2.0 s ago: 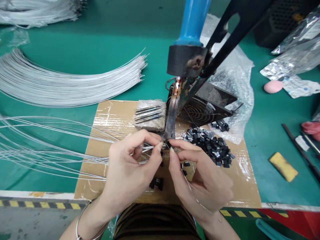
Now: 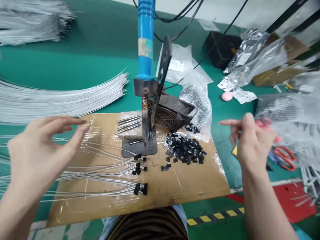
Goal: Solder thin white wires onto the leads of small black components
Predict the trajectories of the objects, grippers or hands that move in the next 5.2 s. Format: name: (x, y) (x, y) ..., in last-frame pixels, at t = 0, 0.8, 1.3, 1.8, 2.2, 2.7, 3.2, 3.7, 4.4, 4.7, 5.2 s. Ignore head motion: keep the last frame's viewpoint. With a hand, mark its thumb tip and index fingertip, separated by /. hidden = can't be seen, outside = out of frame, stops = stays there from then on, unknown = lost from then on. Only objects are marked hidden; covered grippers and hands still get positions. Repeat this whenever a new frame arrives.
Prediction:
thin silver solder wire: hidden hidden hidden hidden (176, 193) (167, 195) (176, 174) (173, 182) (171, 178) stops
pair of thin white wires: hidden hidden (27, 120) outside (26, 165) (39, 173) (59, 165) (61, 165) (60, 165) stops
right hand: (242, 117)/(220, 124) (229, 93)/(222, 104) (268, 121)/(241, 129) unknown

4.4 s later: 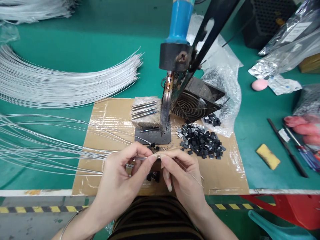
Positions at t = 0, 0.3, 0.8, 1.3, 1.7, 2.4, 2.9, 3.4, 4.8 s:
thin silver solder wire: (189, 171) (190, 171) (190, 170) (192, 172) (195, 169) (187, 168) (188, 172) (188, 171) (202, 177)
left hand: (153, 157)/(152, 163) (155, 158)/(154, 164) (154, 156)/(153, 162) (153, 155)/(154, 161) (154, 156)/(155, 161) (153, 154)/(154, 158) (154, 156)/(155, 160) (153, 157)/(154, 160) (154, 154)/(154, 156)
right hand: (162, 157)/(157, 155) (164, 156)/(160, 161) (165, 155)/(159, 158) (165, 154)/(161, 159) (165, 154)/(161, 160) (163, 155)/(159, 155) (163, 157)/(159, 156) (164, 157)/(160, 156) (178, 152)/(165, 153)

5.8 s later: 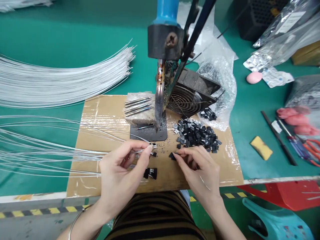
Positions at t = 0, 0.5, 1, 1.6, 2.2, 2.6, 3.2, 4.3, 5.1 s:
thin silver solder wire: (202, 180) (197, 169) (197, 171) (201, 178) (193, 171) (204, 172) (190, 166) (188, 160) (189, 164)
pair of thin white wires: (74, 149) (73, 148) (77, 145) (78, 143) (78, 137) (78, 134) (78, 133) (78, 131) (76, 130)
small black component: (172, 156) (169, 151) (159, 154) (161, 151) (158, 138) (158, 136) (159, 136) (158, 133) (158, 133)
left hand: (147, 150)/(148, 150) (149, 149)/(149, 151) (154, 155)/(154, 160) (154, 152)/(155, 157) (152, 140)/(152, 144) (151, 138)/(150, 142) (152, 137)/(151, 141) (151, 132)/(153, 135) (152, 133)/(152, 136)
right hand: (178, 153)/(177, 154) (170, 150)/(169, 149) (164, 152)/(159, 148) (176, 148)/(163, 141) (179, 145)/(178, 157) (188, 139)/(176, 154) (173, 143)/(176, 153) (171, 145)/(175, 153) (168, 147)/(173, 153)

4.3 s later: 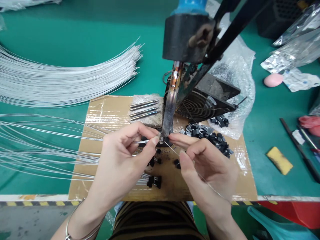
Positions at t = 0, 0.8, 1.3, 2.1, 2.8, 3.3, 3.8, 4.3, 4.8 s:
thin silver solder wire: (200, 176) (202, 182) (199, 181) (198, 183) (198, 183) (197, 184) (196, 184) (195, 184) (191, 185)
pair of thin white wires: (80, 138) (78, 137) (77, 137) (76, 136) (74, 136) (73, 136) stops
right hand: (180, 155)/(184, 167) (176, 157)/(183, 167) (176, 157)/(181, 168) (175, 158)/(180, 168) (175, 157)/(180, 169) (176, 157)/(179, 167) (175, 156)/(177, 166) (175, 157)/(177, 166) (171, 158)/(174, 165)

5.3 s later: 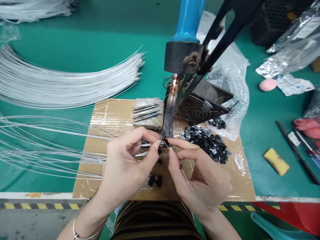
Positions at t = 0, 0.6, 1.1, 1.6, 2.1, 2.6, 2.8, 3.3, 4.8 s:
thin silver solder wire: (188, 181) (188, 182) (188, 182) (225, 164) (209, 166) (214, 169) (211, 164) (210, 165) (192, 183)
pair of thin white wires: (80, 135) (79, 134) (79, 134) (76, 132) (62, 134) (62, 134) hidden hidden hidden
pair of thin white wires: hidden hidden hidden hidden hidden hidden (50, 102) (59, 106) (62, 146)
small black component: (166, 143) (166, 143) (165, 144) (155, 149) (155, 149) (155, 149) (155, 149) (155, 149) hidden
left hand: (159, 144)/(161, 147) (159, 144)/(162, 148) (158, 144)/(160, 149) (140, 154)/(145, 153) (126, 142)/(129, 138) (117, 91)/(114, 95) (102, 86)/(103, 88) (114, 92)/(116, 95) (139, 165)/(137, 168)
right hand: (171, 155)/(172, 160) (172, 154)/(172, 160) (172, 154)/(172, 161) (244, 160)/(207, 153) (214, 164)/(189, 162) (214, 161)/(192, 162) (213, 161)/(192, 162) (206, 159)/(190, 163) (167, 166)/(168, 177)

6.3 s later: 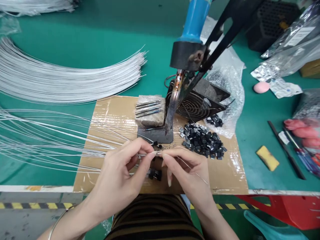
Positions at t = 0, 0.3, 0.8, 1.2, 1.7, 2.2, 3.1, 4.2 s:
thin silver solder wire: (193, 169) (194, 167) (198, 163) (192, 169) (192, 167) (193, 167) (192, 168) (197, 168)
left hand: (152, 155)/(153, 159) (153, 156)/(154, 162) (153, 152)/(150, 159) (156, 154)/(154, 161) (157, 155)/(156, 162) (158, 156)/(157, 165) (157, 154)/(154, 161) (160, 154)/(160, 161)
right hand: (162, 155)/(158, 157) (163, 156)/(162, 162) (182, 147)/(177, 147) (165, 154)/(159, 153) (165, 154)/(162, 155) (166, 154)/(165, 162) (166, 156)/(161, 155) (168, 154)/(166, 156)

